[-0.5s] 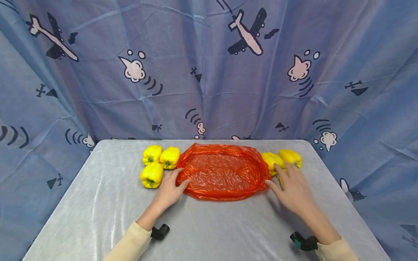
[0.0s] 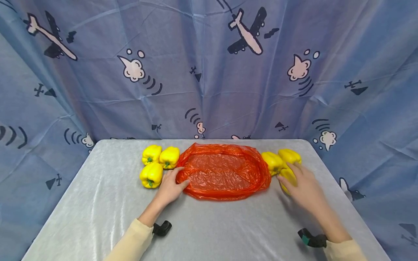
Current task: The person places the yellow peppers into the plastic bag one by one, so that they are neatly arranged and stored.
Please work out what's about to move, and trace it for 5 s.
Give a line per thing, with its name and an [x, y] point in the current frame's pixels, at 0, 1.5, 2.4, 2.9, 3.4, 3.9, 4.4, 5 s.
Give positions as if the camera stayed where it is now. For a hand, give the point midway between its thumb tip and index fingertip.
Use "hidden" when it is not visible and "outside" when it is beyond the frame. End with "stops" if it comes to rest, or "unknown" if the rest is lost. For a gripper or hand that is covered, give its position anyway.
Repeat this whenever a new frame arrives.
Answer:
yellow bell pepper: [290, 181] [290, 183] [281, 172] [267, 165] [250, 158] [232, 153] [219, 150] [206, 152]
right hand: [289, 169] [293, 175] [285, 162] [271, 156] [254, 149] [235, 144] [221, 142] [209, 144]

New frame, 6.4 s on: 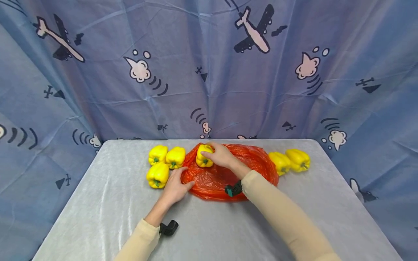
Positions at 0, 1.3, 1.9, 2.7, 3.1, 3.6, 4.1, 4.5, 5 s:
right hand: [211, 148] [244, 148] [274, 143] [301, 142] [304, 147] [304, 152] [304, 153] [306, 154] [309, 149]

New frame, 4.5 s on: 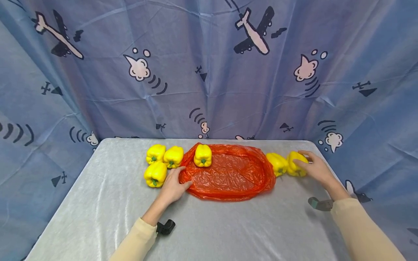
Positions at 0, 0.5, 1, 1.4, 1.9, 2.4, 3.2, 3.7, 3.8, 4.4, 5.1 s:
yellow bell pepper: [297, 164] [299, 161] [300, 153] [292, 149] [279, 146] [263, 144] [241, 146] [231, 147] [230, 147] [224, 154] [220, 155]
right hand: [303, 155] [306, 151] [306, 144] [298, 140] [285, 137] [270, 135] [246, 137] [236, 139] [235, 139] [229, 145] [226, 147]

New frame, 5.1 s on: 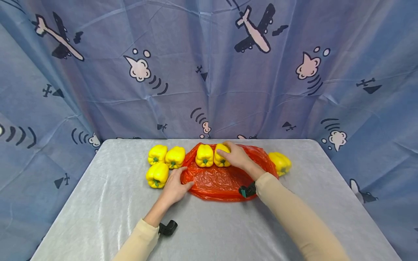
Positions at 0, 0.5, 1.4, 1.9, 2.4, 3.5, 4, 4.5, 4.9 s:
yellow bell pepper: [280, 164] [280, 164] [280, 164] [280, 164] [280, 164] [279, 164] [283, 163] [286, 157] [283, 151]
right hand: [227, 146] [232, 146] [249, 140] [268, 139] [282, 143] [282, 156] [287, 155] [291, 148] [287, 142]

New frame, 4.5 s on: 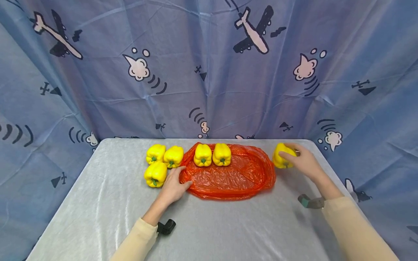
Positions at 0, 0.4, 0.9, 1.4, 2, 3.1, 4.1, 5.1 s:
yellow bell pepper: [284, 156] [280, 150] [267, 146] [253, 148] [242, 154] stops
right hand: [288, 147] [285, 141] [272, 138] [258, 141] [246, 146] [251, 148] [275, 157] [267, 169]

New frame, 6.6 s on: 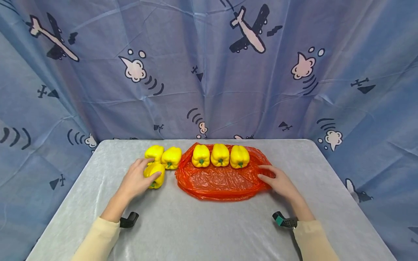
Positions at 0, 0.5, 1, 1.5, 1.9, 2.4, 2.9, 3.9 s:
yellow bell pepper: [154, 175] [154, 177] [154, 177] [156, 176] [164, 173] [186, 171] [206, 169] [234, 176]
left hand: [165, 165] [165, 167] [165, 169] [167, 167] [176, 165] [197, 163] [217, 161] [245, 168]

